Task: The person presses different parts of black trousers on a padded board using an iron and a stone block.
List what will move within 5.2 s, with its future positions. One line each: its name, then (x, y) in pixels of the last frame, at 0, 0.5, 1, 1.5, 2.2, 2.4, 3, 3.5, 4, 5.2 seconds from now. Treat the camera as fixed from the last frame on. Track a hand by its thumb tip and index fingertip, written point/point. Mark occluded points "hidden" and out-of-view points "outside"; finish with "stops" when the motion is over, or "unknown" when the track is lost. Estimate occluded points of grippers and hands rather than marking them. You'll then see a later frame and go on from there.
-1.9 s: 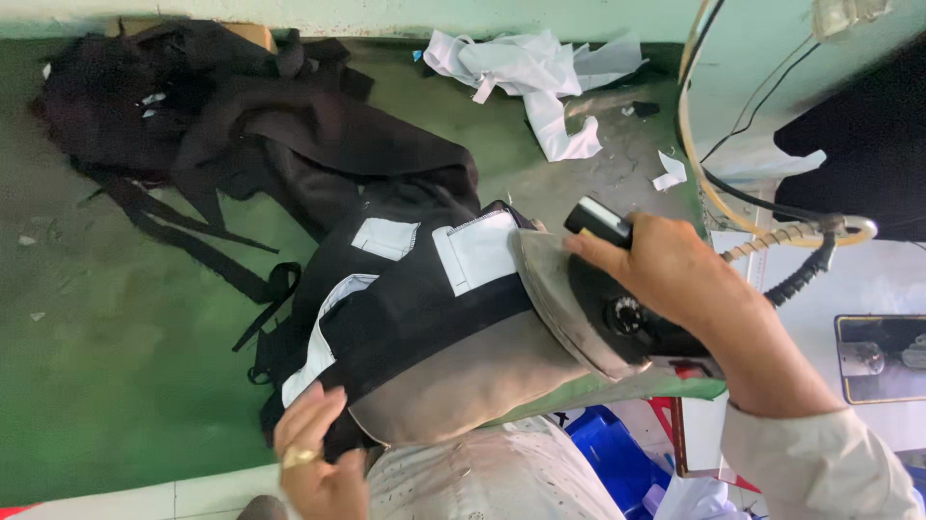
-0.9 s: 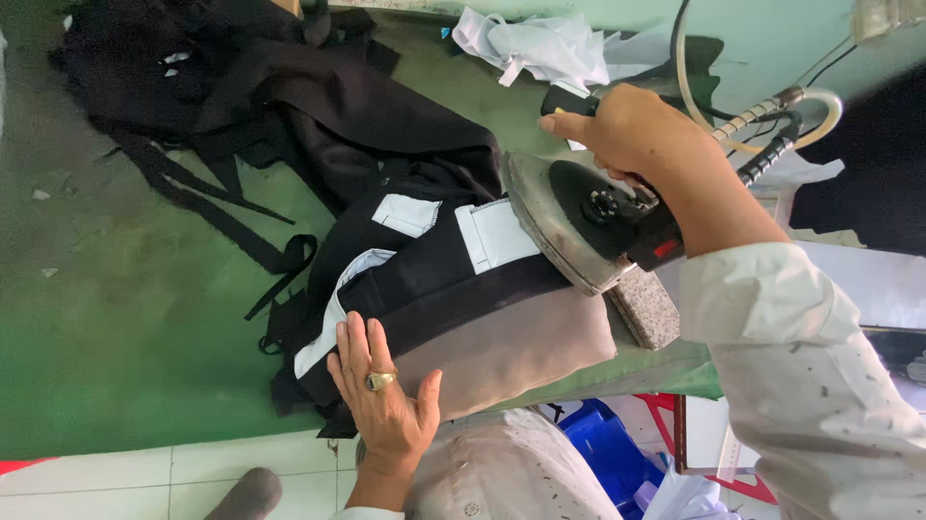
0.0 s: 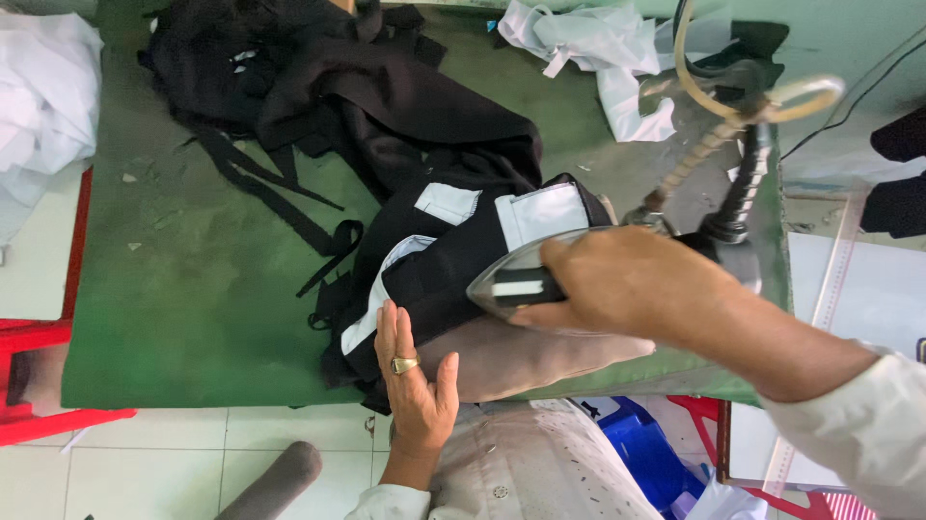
steam iron: (593, 282) (489, 289) (491, 305) (608, 294) (681, 282) (708, 273) (725, 192) (714, 161) (724, 165) (724, 165)
black trousers: (441, 248) (410, 181) (415, 201) (445, 255) (451, 250) (452, 248) (451, 238) (452, 244) (460, 252) (434, 290)
speckled stone block: (679, 289) (679, 289) (679, 289) (679, 289) (679, 289) (679, 289) (679, 289) (679, 289) (698, 275) (403, 249)
left hand: (450, 355)/(402, 312) (363, 383)/(356, 369) (393, 393)/(401, 393) (401, 384)/(407, 385) (404, 394)/(408, 390) (407, 395)/(411, 390) (437, 408)/(435, 422) (430, 402)/(430, 419) (393, 386)/(387, 370) (397, 371)/(366, 342)
right hand: (515, 315)/(578, 281) (360, 268)/(426, 254) (380, 308)/(453, 283) (550, 311)/(609, 283) (645, 259)/(699, 255) (669, 236)/(730, 234) (716, 184)/(744, 177) (710, 197)/(734, 193) (663, 271)/(708, 213) (375, 272)/(360, 211)

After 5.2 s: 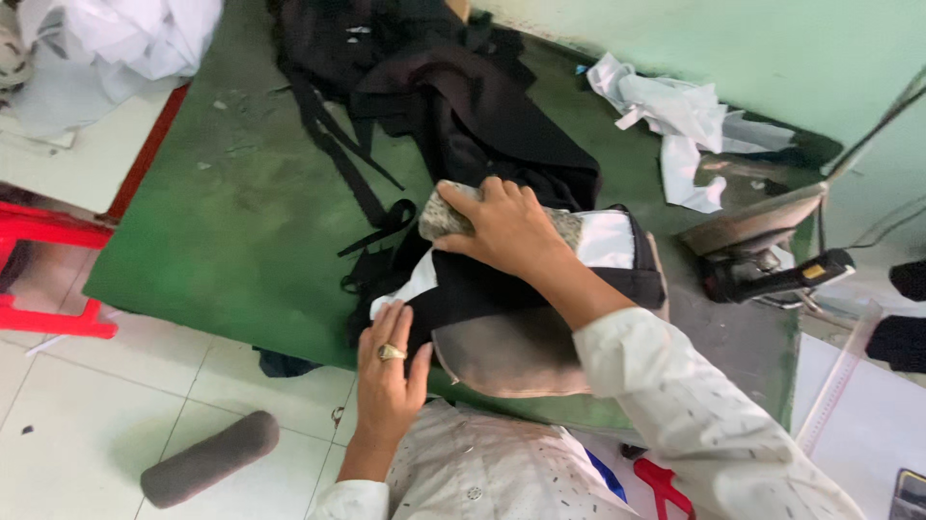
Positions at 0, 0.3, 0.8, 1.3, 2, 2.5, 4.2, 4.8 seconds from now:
black trousers: (485, 282) (484, 223) (486, 242) (487, 217) (503, 391) (477, 315) (671, 110) (643, 93)
speckled stone block: (499, 224) (563, 272) (685, 336) (725, 365) stops
left hand: (428, 347)/(410, 311) (405, 343)/(377, 306) (369, 344)/(349, 351) (349, 254)/(348, 254) outside (338, 200)/(278, 211) (708, 281)/(638, 152) (420, 50)/(414, 36)
right hand: (438, 248)/(440, 191) (500, 302)/(495, 236) (661, 322)/(692, 290) (654, 302)/(672, 261) outside (692, 262)/(679, 276) unknown

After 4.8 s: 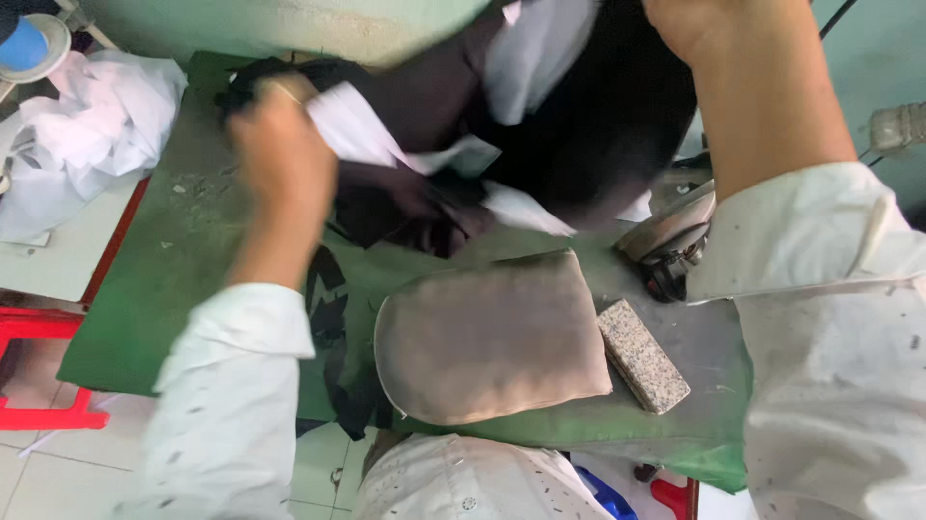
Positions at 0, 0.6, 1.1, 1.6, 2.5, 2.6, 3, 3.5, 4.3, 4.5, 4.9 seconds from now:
black trousers: (521, 130) (470, 240) (484, 302) (482, 287) (472, 307) (482, 302) (484, 309) (470, 318) (491, 301) (486, 291) (485, 289)
left hand: (323, 124)/(315, 114) (376, 304)/(393, 278) (362, 367)/(382, 335) (398, 268)/(392, 247) (363, 300)/(366, 318) (382, 289)/(379, 301) (373, 328)/(369, 344) (374, 337)/(372, 351) (487, 342)/(472, 290) (488, 341)/(467, 288) (477, 319)/(464, 294)

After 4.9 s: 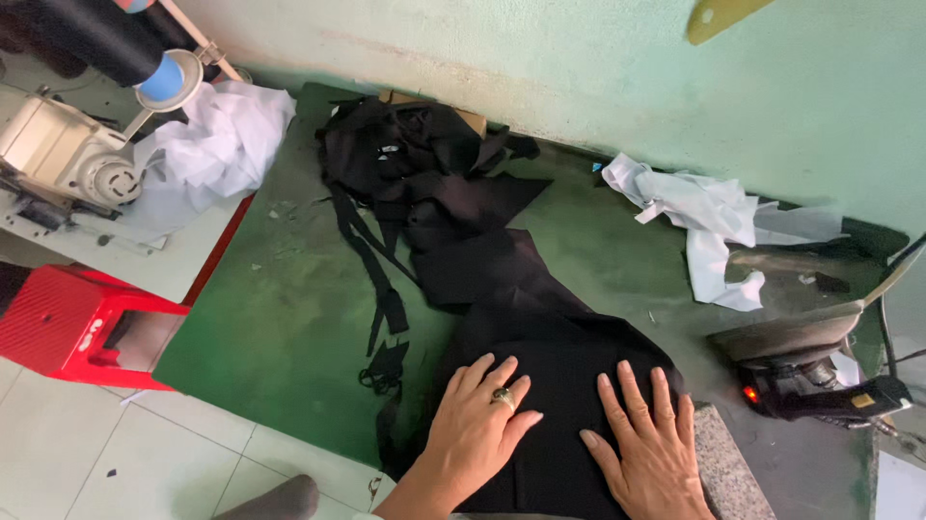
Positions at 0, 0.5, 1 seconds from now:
white cloth: (697, 209) (697, 209) (671, 230)
left hand: (537, 414)/(526, 380) (556, 460)/(556, 404) (552, 443)/(551, 406)
right hand: (582, 438)/(600, 377) (629, 284)/(653, 267) (650, 246)/(679, 275)

